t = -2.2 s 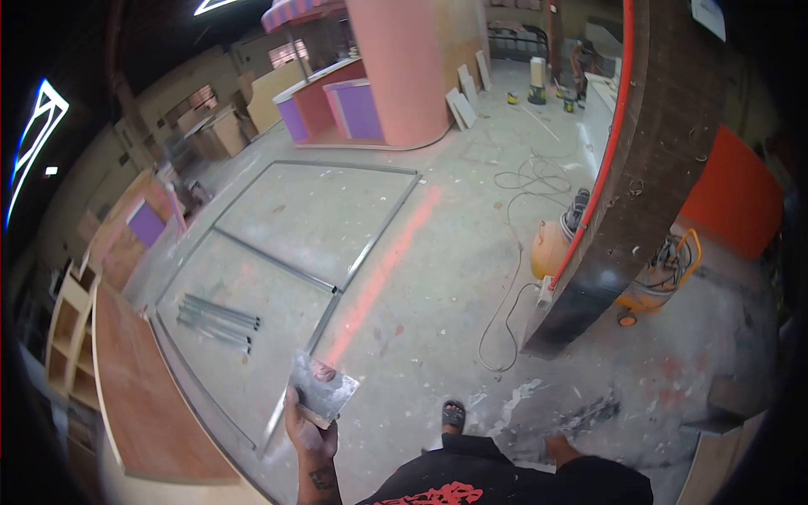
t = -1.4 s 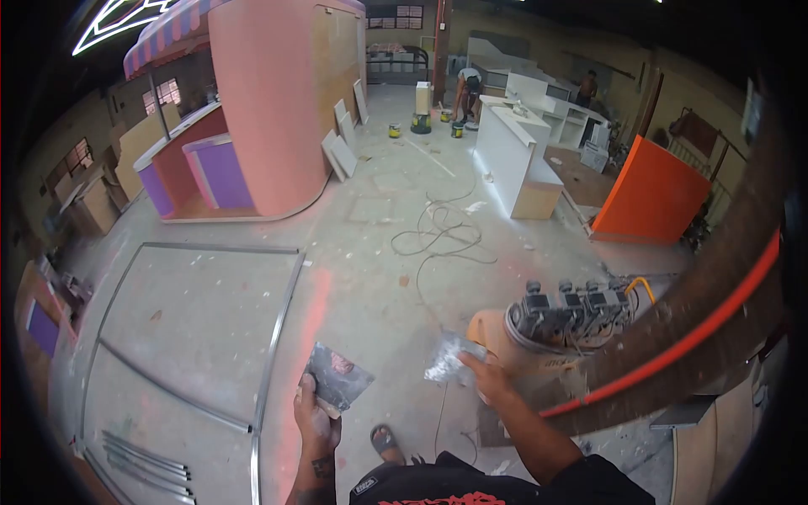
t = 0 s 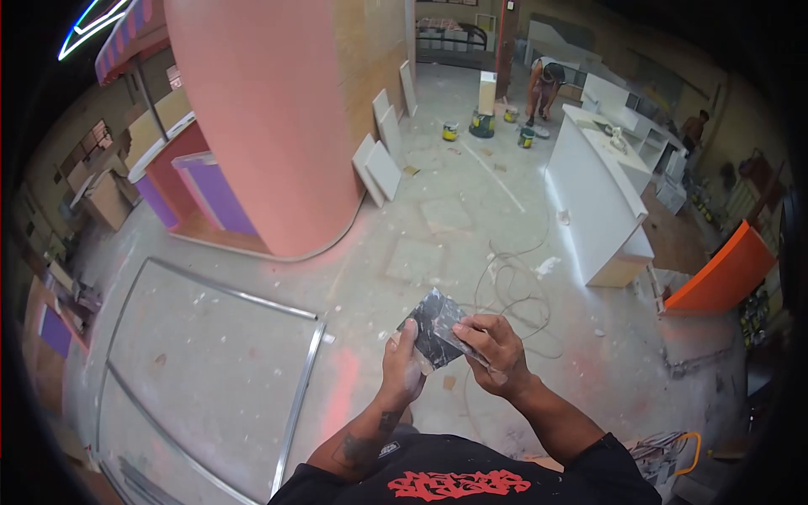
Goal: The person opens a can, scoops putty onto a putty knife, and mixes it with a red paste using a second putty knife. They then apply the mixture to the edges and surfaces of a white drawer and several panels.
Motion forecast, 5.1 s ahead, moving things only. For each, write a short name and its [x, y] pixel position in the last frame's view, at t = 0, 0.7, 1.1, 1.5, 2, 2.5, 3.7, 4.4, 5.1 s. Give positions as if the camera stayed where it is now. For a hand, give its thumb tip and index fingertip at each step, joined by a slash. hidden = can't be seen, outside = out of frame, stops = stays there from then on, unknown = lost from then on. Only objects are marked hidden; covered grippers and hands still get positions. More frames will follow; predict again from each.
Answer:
metal putty knife loaded with pink putty: [436, 328] [413, 160] [435, 117] [443, 108] [447, 85] [456, 82] [481, 66] [473, 55] [474, 49]
smudged metal putty knife: [462, 343] [456, 184] [455, 123] [455, 105] [455, 82] [466, 85] [485, 59] [482, 51] [478, 48]
left hand: [409, 320]/[435, 314] [397, 155]/[409, 157] [436, 117]/[436, 117] [434, 103]/[443, 108] [440, 82]/[448, 86] [448, 77]/[454, 81] [476, 63]/[481, 67] [469, 53]/[472, 56] [471, 48]/[473, 50]
right hand: [467, 346]/[461, 327] [464, 180]/[461, 177] [460, 120]/[456, 119] [457, 112]/[454, 95] [455, 89]/[454, 78] [465, 86]/[465, 83] [485, 62]/[485, 56] [485, 54]/[481, 48] [483, 50]/[477, 45]

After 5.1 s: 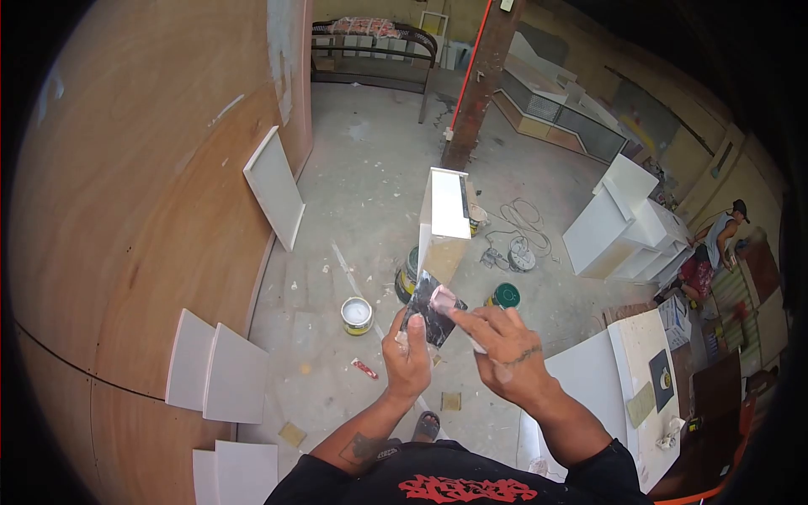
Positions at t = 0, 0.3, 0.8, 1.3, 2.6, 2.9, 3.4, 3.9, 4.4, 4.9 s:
metal putty knife loaded with pink putty: [433, 309] [436, 311] [438, 316] [433, 323] [410, 328] [420, 330] [419, 320] [455, 325] [445, 335] [450, 319]
smudged metal putty knife: [465, 328] [477, 324] [476, 327] [467, 340] [463, 333] [474, 314] [486, 346] [495, 338] [490, 350] [524, 344]
left hand: [415, 316]/[428, 304] [421, 319]/[429, 306] [420, 322]/[430, 310] [414, 330]/[426, 317] [371, 328]/[398, 314] [377, 327]/[405, 312] [384, 318]/[406, 308] [442, 337]/[447, 324] [417, 325]/[441, 321] [420, 318]/[435, 313]
right hand: [486, 345]/[459, 308] [492, 338]/[468, 305] [491, 345]/[467, 307] [483, 353]/[457, 319] [473, 349]/[452, 326] [482, 338]/[472, 302] [493, 353]/[491, 338] [505, 338]/[498, 329] [489, 357]/[496, 339] [536, 343]/[530, 334]

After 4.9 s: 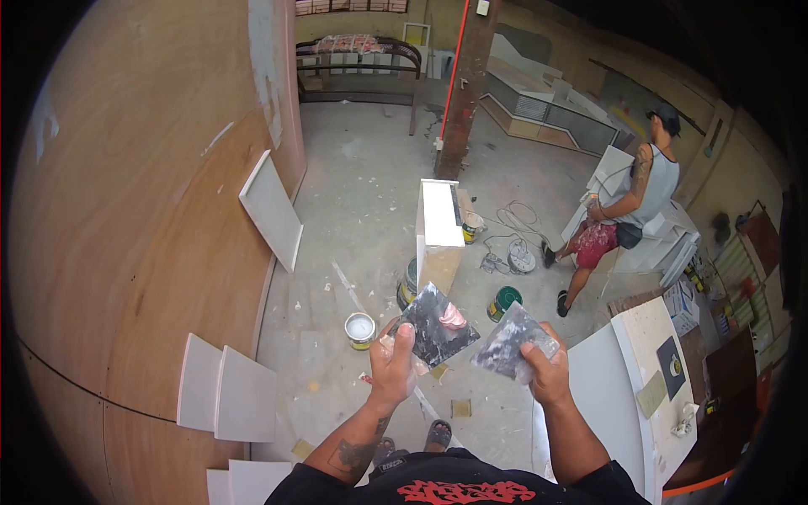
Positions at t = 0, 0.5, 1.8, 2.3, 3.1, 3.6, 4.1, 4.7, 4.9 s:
metal putty knife loaded with pink putty: [437, 326] [468, 351] [495, 291] [480, 275] [441, 200] [445, 208] [449, 212] stops
smudged metal putty knife: [514, 345] [513, 330] [533, 295] [520, 304] [465, 239] [461, 242] [461, 240] [463, 249] [465, 247]
left hand: [406, 326]/[423, 320] [454, 350]/[461, 342] [487, 292]/[489, 288] [469, 274]/[470, 280] [431, 197]/[436, 204] [436, 200]/[444, 204] [440, 205]/[446, 208] stops
right hand: [525, 343]/[519, 334] [526, 329]/[519, 319] [548, 317]/[534, 293] [526, 310]/[512, 299] [473, 245]/[462, 232] [467, 251]/[454, 238] [467, 247]/[455, 236] [468, 259]/[457, 245] [471, 255]/[459, 241]

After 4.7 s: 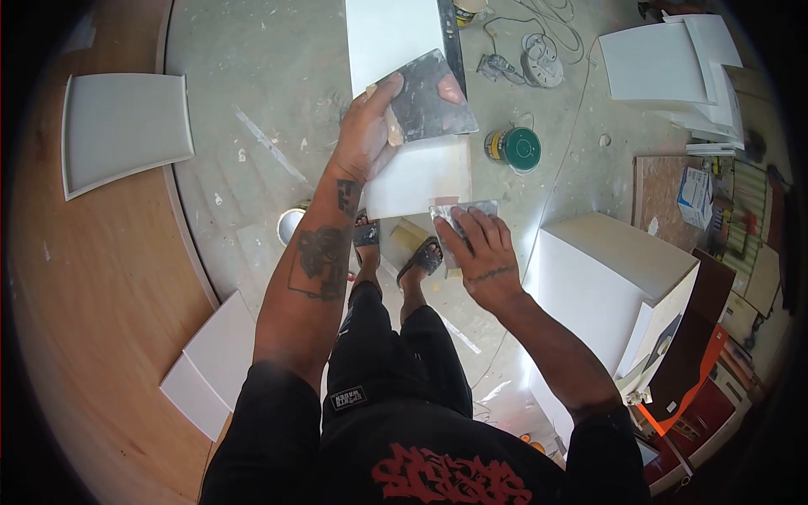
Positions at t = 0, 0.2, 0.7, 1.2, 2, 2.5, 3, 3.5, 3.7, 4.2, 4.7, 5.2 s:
metal putty knife loaded with pink putty: [427, 98] [429, 99] [430, 99] [431, 113] [499, 276] [511, 331] [93, 361] hidden hidden hidden hidden hidden
smudged metal putty knife: [462, 226] [466, 242] [438, 223] [507, 257] [610, 397] [571, 380] [542, 303] [576, 232] [583, 200] [569, 241] [412, 364] [374, 314]
left hand: [394, 76]/[416, 75] [398, 78]/[418, 76] [399, 80]/[417, 78] [403, 90]/[428, 86] [427, 232]/[497, 201] [425, 297]/[487, 237] [69, 376]/[69, 344] unknown
right hand: [470, 254]/[445, 219] [478, 263]/[452, 227] [453, 245]/[441, 209] [512, 265]/[506, 236] [574, 422]/[654, 364] [554, 357]/[555, 355] [538, 323]/[549, 287] [570, 254]/[584, 215] [576, 221]/[591, 183] [554, 257]/[590, 231] [382, 373]/[430, 364] [347, 320]/[382, 311]

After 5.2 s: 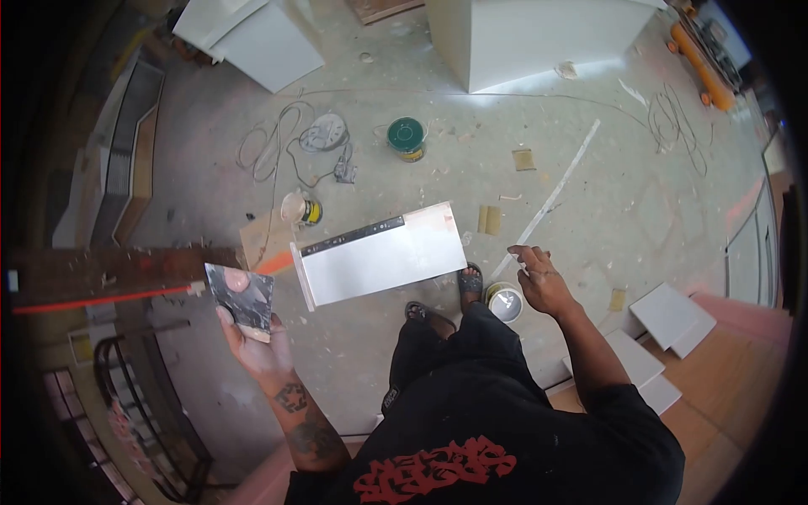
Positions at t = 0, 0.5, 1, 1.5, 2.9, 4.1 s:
metal putty knife loaded with pink putty: [241, 298] [296, 233] [264, 254] [298, 247] [375, 246] [378, 250]
smudged metal putty knife: [518, 258] [408, 288] [287, 311] [345, 291] [462, 295] [448, 273]
left hand: [219, 314]/[228, 288] [258, 237]/[280, 218] [245, 257]/[273, 252] [275, 251]/[307, 253] [356, 237]/[368, 235] [358, 241]/[369, 237]
right hand: [523, 275]/[514, 253] [427, 310]/[402, 275] [309, 344]/[276, 308] [370, 330]/[330, 295] [462, 308]/[465, 284] [446, 289]/[458, 260]

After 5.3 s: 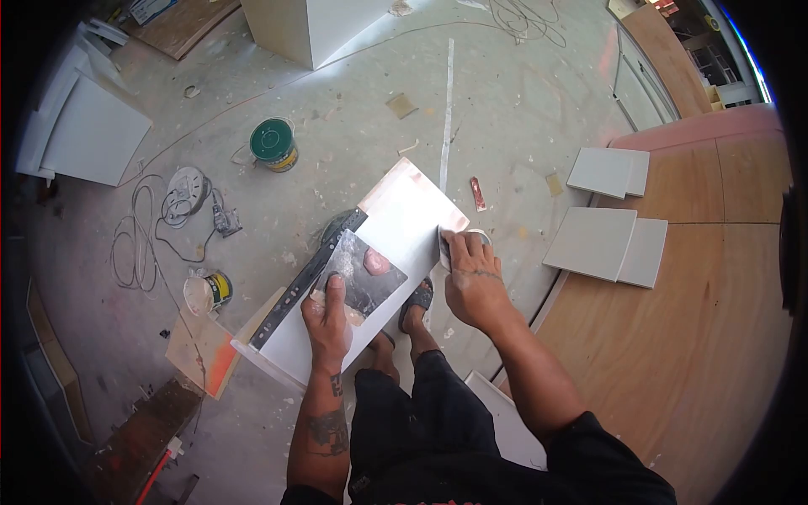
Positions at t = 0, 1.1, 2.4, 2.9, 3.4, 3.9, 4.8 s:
metal putty knife loaded with pink putty: [362, 275] [384, 315] [260, 389] [185, 405] [321, 405] [438, 175] [442, 172]
smudged metal putty knife: [444, 250] [459, 323] [483, 372] [491, 391] [426, 332] [484, 183] [490, 159]
left hand: [335, 280]/[333, 261] [357, 319]/[368, 293] [221, 395]/[241, 375] [151, 413]/[167, 388] [251, 421]/[273, 341] [386, 145]/[416, 128] [405, 140]/[413, 145]
right hand: [458, 276]/[451, 233] [472, 337]/[460, 301] [498, 378]/[484, 367] [514, 376]/[496, 373] [458, 329]/[422, 302] [501, 177]/[463, 179] [509, 161]/[479, 163]

